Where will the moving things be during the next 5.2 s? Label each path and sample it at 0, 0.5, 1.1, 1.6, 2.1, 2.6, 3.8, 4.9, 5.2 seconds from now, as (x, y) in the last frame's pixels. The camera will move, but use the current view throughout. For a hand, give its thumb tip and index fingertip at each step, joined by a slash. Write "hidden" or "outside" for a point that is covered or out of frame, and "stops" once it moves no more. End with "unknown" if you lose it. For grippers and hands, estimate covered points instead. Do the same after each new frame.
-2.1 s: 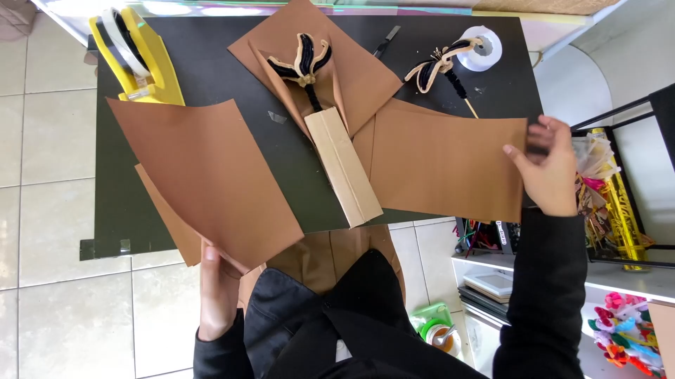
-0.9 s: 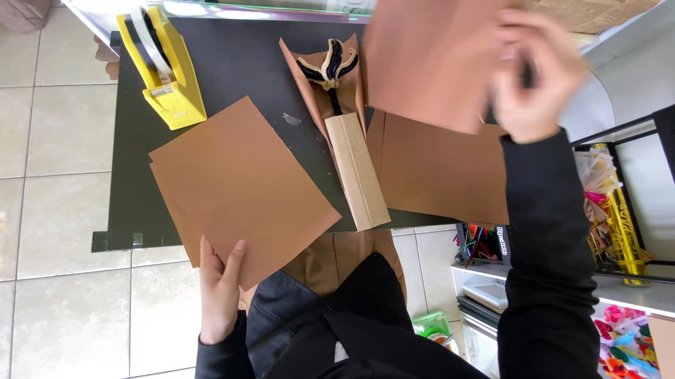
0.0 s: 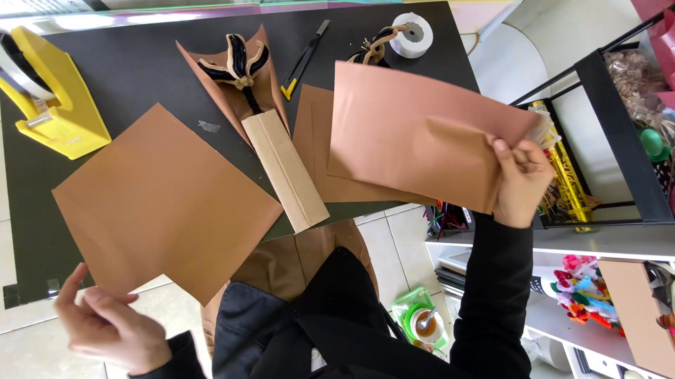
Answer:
brown wrapping paper sheet: (422, 137) (379, 168) (334, 150) (284, 139) (274, 179) (261, 181) (286, 225) (312, 128) (283, 156)
left hand: (89, 296)/(82, 269) (286, 261)/(269, 203) (338, 279)/(338, 238) (355, 252)/(338, 208) (302, 242)/(308, 220) (286, 237)/(304, 219) (239, 245)/(243, 235) (156, 263)/(187, 184) (305, 231)/(297, 200)
right hand: (493, 142)/(502, 143) (471, 157)/(485, 180) (427, 171)/(430, 171) (379, 196)/(388, 194) (367, 235)/(350, 217) (323, 252)/(301, 242) (401, 147)/(377, 154) (406, 165)/(412, 149) (357, 220)/(371, 202)

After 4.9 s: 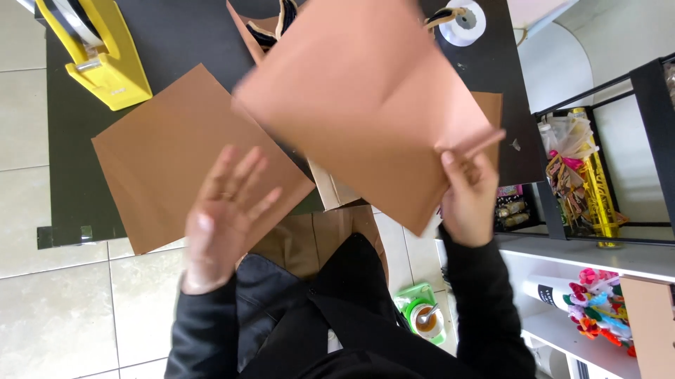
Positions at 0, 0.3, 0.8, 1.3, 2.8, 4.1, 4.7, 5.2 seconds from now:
brown wrapping paper sheet: (364, 105) (333, 131) (297, 150) (299, 147) (442, 106) (373, 119) (369, 105) (394, 101)
brown wrapping paper sheet: (200, 158) (200, 158) (200, 158) (200, 158) (167, 183) (229, 161) (251, 167) (307, 140)
left hand: (203, 221)/(231, 148) (340, 210)/(331, 178) (316, 192)/(331, 179) (328, 210)/(328, 186) (175, 262)/(171, 278) (246, 212)/(190, 190) (266, 208)/(255, 205) (320, 209)/(264, 132)
right hand: (447, 156)/(454, 140) (386, 206)/(403, 190) (359, 222)/(330, 211) (339, 248)/(333, 209) (413, 202)/(422, 180) (365, 216)/(376, 183) (362, 194)/(374, 159) (376, 193)/(378, 171)

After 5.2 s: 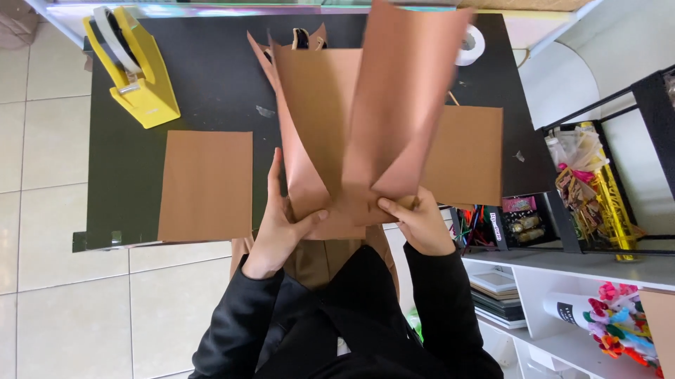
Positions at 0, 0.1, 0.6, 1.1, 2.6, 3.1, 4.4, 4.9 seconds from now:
black and tan flower in cardboard base with paper wrap: (290, 42) (290, 42) (290, 42) (290, 42) (290, 42) (290, 42) (309, 135) (305, 129)
brown wrapping paper sheet: (399, 116) (369, 129) (368, 151) (366, 153) (348, 86) (295, 102) (366, 76) (494, 81)
brown wrapping paper sheet: (314, 142) (311, 149) (311, 153) (312, 152) (181, 105) (209, 113) (248, 81) (227, 93)
left hand: (328, 212)/(278, 143) (328, 213)/(283, 148) (324, 210)/(303, 164) (307, 212)/(306, 169) (226, 162)/(232, 155) (272, 170)/(267, 154) (303, 178)/(300, 155) (319, 193)/(298, 163)
right hand: (383, 202)/(385, 181) (374, 202)/(378, 177) (371, 219)/(372, 202) (371, 220)/(373, 206) (353, 156)/(360, 162) (316, 162)/(320, 157) (347, 168)/(346, 160) (390, 169)/(398, 161)

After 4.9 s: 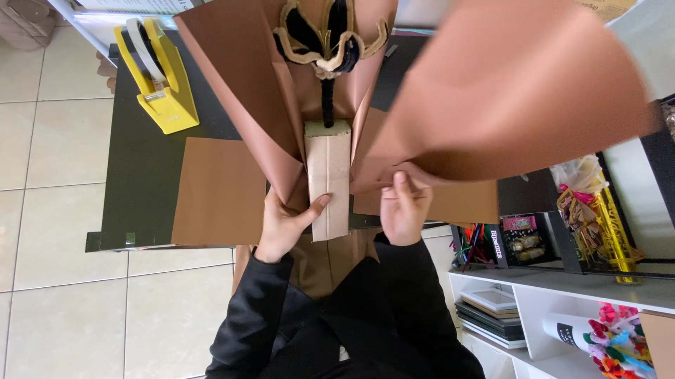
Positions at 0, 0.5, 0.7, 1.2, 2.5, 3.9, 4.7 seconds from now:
black and tan flower in cardboard base with paper wrap: (328, 137) (318, 189) (327, 146) (343, 127) (329, 139) (345, 133) (362, 124)
brown wrapping paper sheet: (501, 100) (513, 97) (467, 101) (442, 88) (428, 74) (445, 96) (453, 87)
brown wrapping paper sheet: (248, 100) (125, 128) (204, 90) (260, 81) (195, 92) (267, 79) (283, 80)
left hand: (330, 200)/(311, 170) (316, 249)/(313, 208) (319, 216)/(312, 165) (333, 190)/(311, 144) (321, 190)/(302, 153) (301, 172)/(297, 143) (310, 186)/(307, 160)
right hand: (397, 181)/(405, 172) (408, 167)/(427, 149) (369, 171)/(374, 153) (360, 168)/(363, 140) (360, 162)/(361, 138) (330, 188)/(364, 144) (346, 172)/(402, 140)

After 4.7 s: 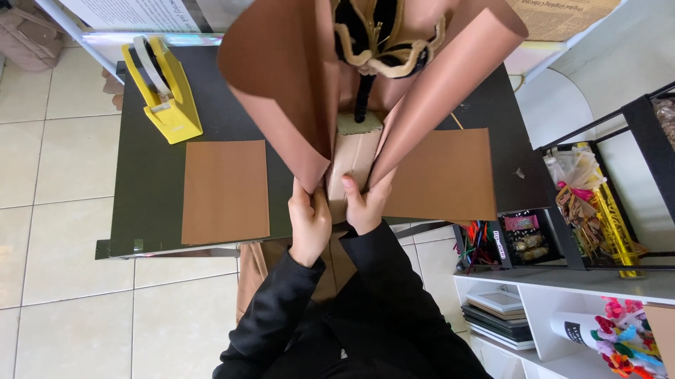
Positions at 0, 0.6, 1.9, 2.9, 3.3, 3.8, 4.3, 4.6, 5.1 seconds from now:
black and tan flower in cardboard base with paper wrap: (359, 128) (344, 138) (358, 131) (349, 129) (348, 129) (333, 130) (293, 116) (319, 133) (327, 136)
brown wrapping paper sheet: (443, 89) (442, 95) (440, 87) (410, 84) (409, 81) (422, 82) (444, 116) (372, 130) (473, 101)
brown wrapping paper sheet: (283, 89) (272, 96) (275, 92) (276, 116) (285, 129) (279, 133) stops
left hand: (311, 190)/(307, 164) (306, 192)/(313, 164) (311, 177)/(319, 188) (295, 172)/(303, 180) (291, 172)/(273, 152) (338, 168)/(322, 161) (302, 163)/(238, 120) (330, 177)/(350, 164) (331, 189)/(292, 137)
right hand: (345, 174)/(398, 142) (335, 185)/(395, 150) (342, 175)/(386, 140) (338, 176)/(377, 136) (332, 179)/(376, 136) (389, 159)/(384, 150) (421, 194)/(451, 154) (380, 217)/(401, 166) (411, 179)/(438, 146)

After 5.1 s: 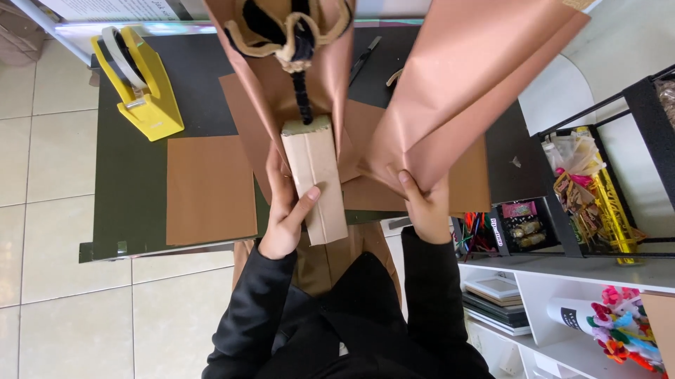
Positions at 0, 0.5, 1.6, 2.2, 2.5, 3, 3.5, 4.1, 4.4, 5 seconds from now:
black and tan flower in cardboard base with paper wrap: (308, 132) (325, 135) (329, 142) (246, 148) (230, 149) (267, 146) (267, 143) (268, 145) (260, 145) (318, 146)
brown wrapping paper sheet: (464, 89) (409, 97) (406, 98) (356, 118) (355, 140) (336, 151) (316, 158) (321, 166) (316, 143) (408, 89)
left hand: (315, 187)/(271, 134) (314, 189)/(302, 147) (324, 194)/(304, 152) (255, 189)/(246, 155) (233, 189)/(232, 164) (264, 181)/(264, 159) (262, 176)/(265, 159) (263, 176)/(266, 160) (267, 186)/(261, 162) (308, 198)/(294, 159)
right hand: (401, 173)/(428, 138) (355, 188)/(366, 150) (350, 196)/(365, 153) (363, 181)/(388, 138) (370, 189)/(389, 140) (375, 195)/(360, 155) (355, 205)/(329, 175) (347, 196)/(338, 164) (347, 191)/(354, 190) (345, 176)/(368, 132)

